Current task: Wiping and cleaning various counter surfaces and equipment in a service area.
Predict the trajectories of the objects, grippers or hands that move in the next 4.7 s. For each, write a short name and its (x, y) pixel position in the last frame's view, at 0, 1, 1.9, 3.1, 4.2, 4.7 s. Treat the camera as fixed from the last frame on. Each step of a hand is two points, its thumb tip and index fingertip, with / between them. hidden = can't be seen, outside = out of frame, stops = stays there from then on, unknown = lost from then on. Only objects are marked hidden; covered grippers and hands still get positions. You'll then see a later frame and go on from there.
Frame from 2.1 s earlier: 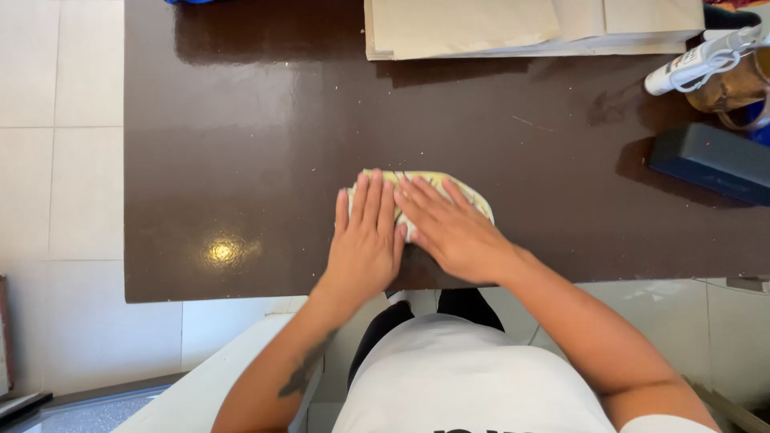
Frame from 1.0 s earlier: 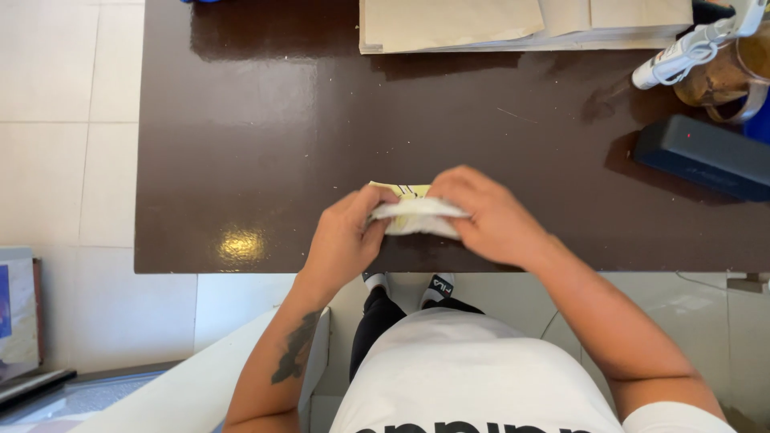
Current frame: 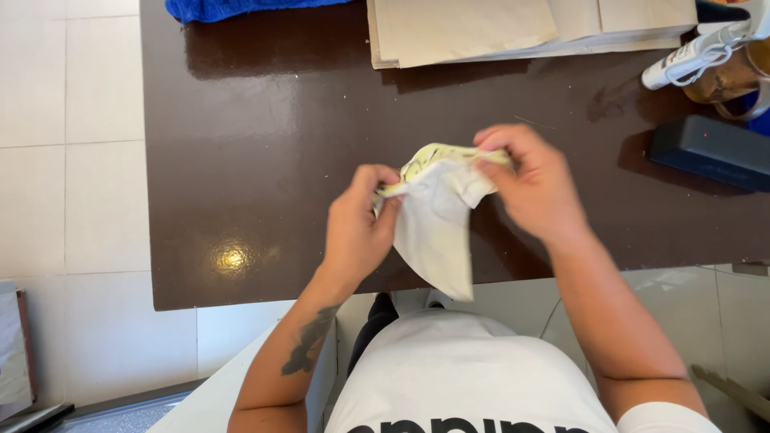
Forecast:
white and yellow cleaning cloth: (438, 210) (441, 193) (332, 95) (529, 156) (328, 189) (332, 151)
left hand: (400, 199)/(395, 183) (475, 233)/(462, 167) (347, 98)/(304, 63) (556, 169)/(521, 115) (346, 212)/(301, 160) (345, 163)/(307, 114)
right hand: (475, 168)/(482, 153) (427, 224)/(416, 172) (314, 138)/(297, 90) (493, 188)/(497, 131) (314, 243)/(288, 186) (313, 188)/(302, 134)

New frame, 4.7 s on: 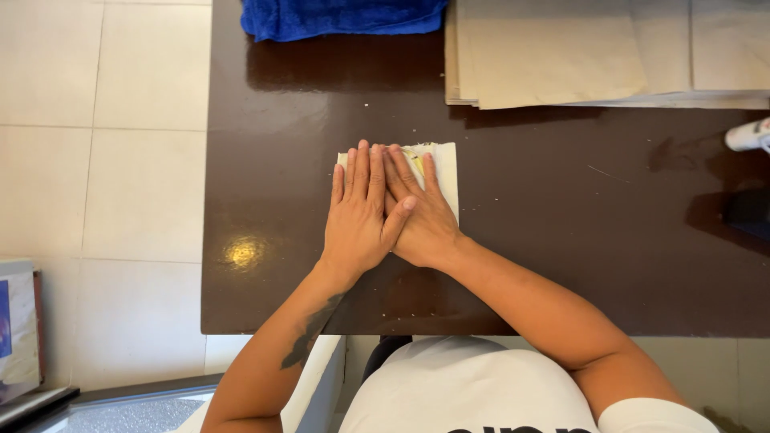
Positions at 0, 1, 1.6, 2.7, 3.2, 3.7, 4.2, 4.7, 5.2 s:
white and yellow cleaning cloth: (399, 188) (559, 212) (416, 162) (488, 271) (559, 269) (432, 236) (368, 185) (366, 191) (383, 285)
left hand: (415, 203)/(378, 149) (563, 205)/(551, 164) (415, 155)/(395, 120) (525, 297)/(472, 234) (595, 299)/(545, 231) (455, 257)/(414, 199) (386, 200)/(352, 148) (386, 203)/(345, 153) (410, 308)/(360, 249)
right hand: (375, 223)/(369, 167) (564, 212)/(572, 172) (420, 162)/(416, 120) (489, 282)/(482, 236) (549, 274)/(552, 228) (428, 244)/(425, 198) (364, 192)/(366, 148) (363, 197)/(359, 152) (383, 298)/(370, 251)

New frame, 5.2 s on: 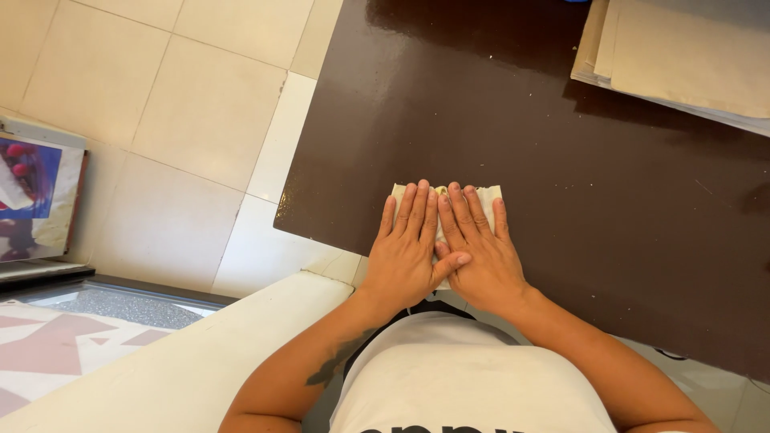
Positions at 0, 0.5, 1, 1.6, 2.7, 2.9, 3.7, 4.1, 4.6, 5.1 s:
white and yellow cleaning cloth: (445, 235) (431, 222) (378, 133) (380, 83) (374, 112) (371, 152) (484, 199) (438, 206) (332, 194) (341, 201)
left hand: (468, 260)/(433, 194) (451, 246)/(422, 179) (392, 147)/(377, 89) (395, 86)/(385, 42) (377, 129)/(394, 78) (368, 174)/(401, 123) (482, 218)/(521, 177) (429, 224)/(480, 191) (307, 206)/(377, 194) (318, 212)/(387, 206)
right hand: (439, 248)/(442, 199) (422, 234)/(429, 185) (372, 140)/(387, 93) (379, 88)/(395, 44) (370, 119)/(405, 87) (365, 156)/(408, 136) (477, 195)/(522, 192) (434, 202)/(479, 207) (328, 189)/(369, 204) (339, 196)/(380, 214)

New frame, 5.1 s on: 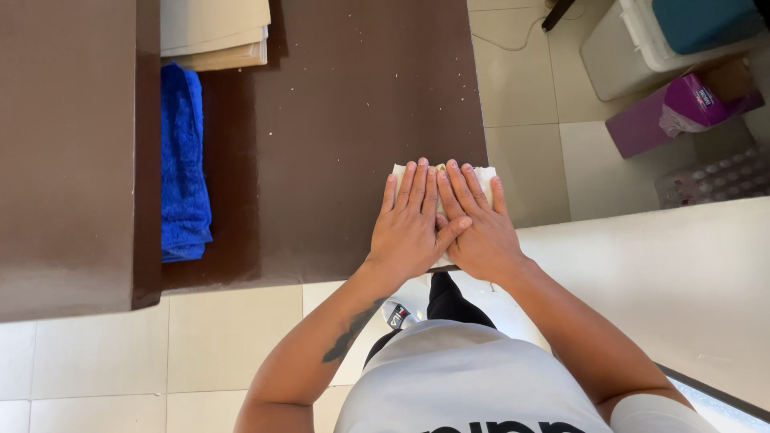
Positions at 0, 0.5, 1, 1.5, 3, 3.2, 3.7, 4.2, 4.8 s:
white and yellow cleaning cloth: (444, 215) (435, 139) (428, 103) (415, 169) (395, 254) (410, 254) (305, 256) (402, 248) (385, 248)
left hand: (467, 225)/(432, 173) (461, 141)/(428, 102) (452, 98)/(417, 68) (435, 174)/(401, 134) (435, 282)/(383, 227) (431, 303)/(397, 232) (321, 291)/(287, 233) (398, 258)/(391, 220) (376, 263)/(370, 223)
right hand: (439, 222)/(440, 176) (437, 146)/(436, 103) (430, 107)/(429, 66) (414, 174)/(413, 132) (404, 274)/(392, 228) (418, 287)/(405, 236) (322, 290)/(296, 241) (412, 284)/(402, 232) (387, 285)/(380, 228)

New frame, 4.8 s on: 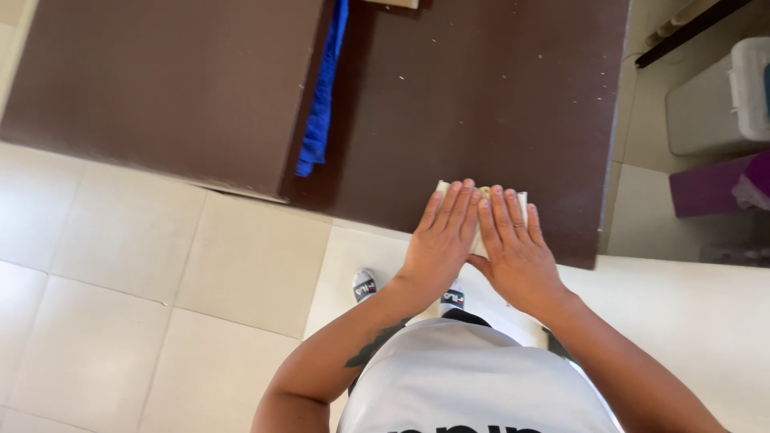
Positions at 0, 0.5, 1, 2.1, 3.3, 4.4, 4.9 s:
white and yellow cleaning cloth: (480, 223) (355, 196) (469, 214) (457, 124) (398, 171) (509, 198) (396, 137)
left hand: (465, 234)/(478, 194) (354, 231)/(348, 168) (457, 261)/(473, 183) (444, 117)/(446, 82) (398, 191)/(378, 146) (527, 237)/(520, 175) (413, 167)/(395, 116)
right hand: (466, 259)/(483, 202) (351, 233)/(352, 177) (453, 255)/(477, 197) (466, 101)/(473, 65) (379, 197)/(377, 147) (487, 216)/(503, 160) (382, 162)/(380, 108)

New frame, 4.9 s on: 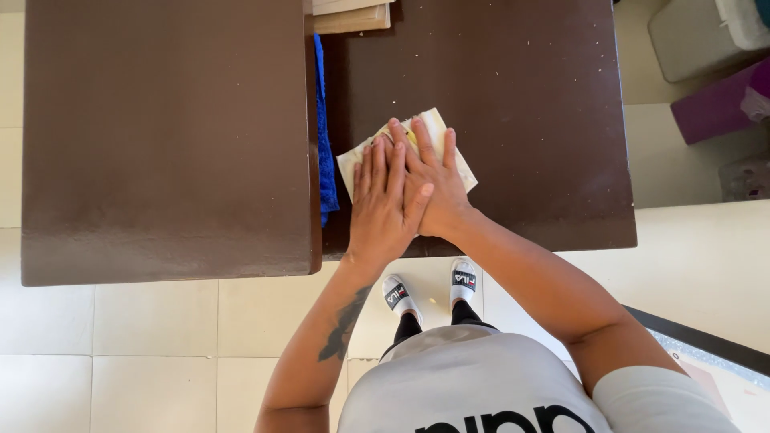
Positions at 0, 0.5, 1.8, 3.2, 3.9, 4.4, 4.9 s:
white and yellow cleaning cloth: (407, 165) (446, 184) (425, 244) (507, 224) (502, 183) (492, 139) (459, 193)
left hand: (432, 192)/(400, 145) (481, 214)/(445, 160) (435, 272)/(407, 225) (517, 250)/(507, 204) (526, 214)/(497, 143) (519, 156)/(483, 95) (487, 221)/(449, 158)
right hand: (398, 191)/(382, 139) (437, 205)/(423, 153) (428, 268)/(413, 229) (509, 261)/(512, 211) (500, 245)/(509, 147) (487, 193)/(496, 98) (460, 255)/(458, 161)

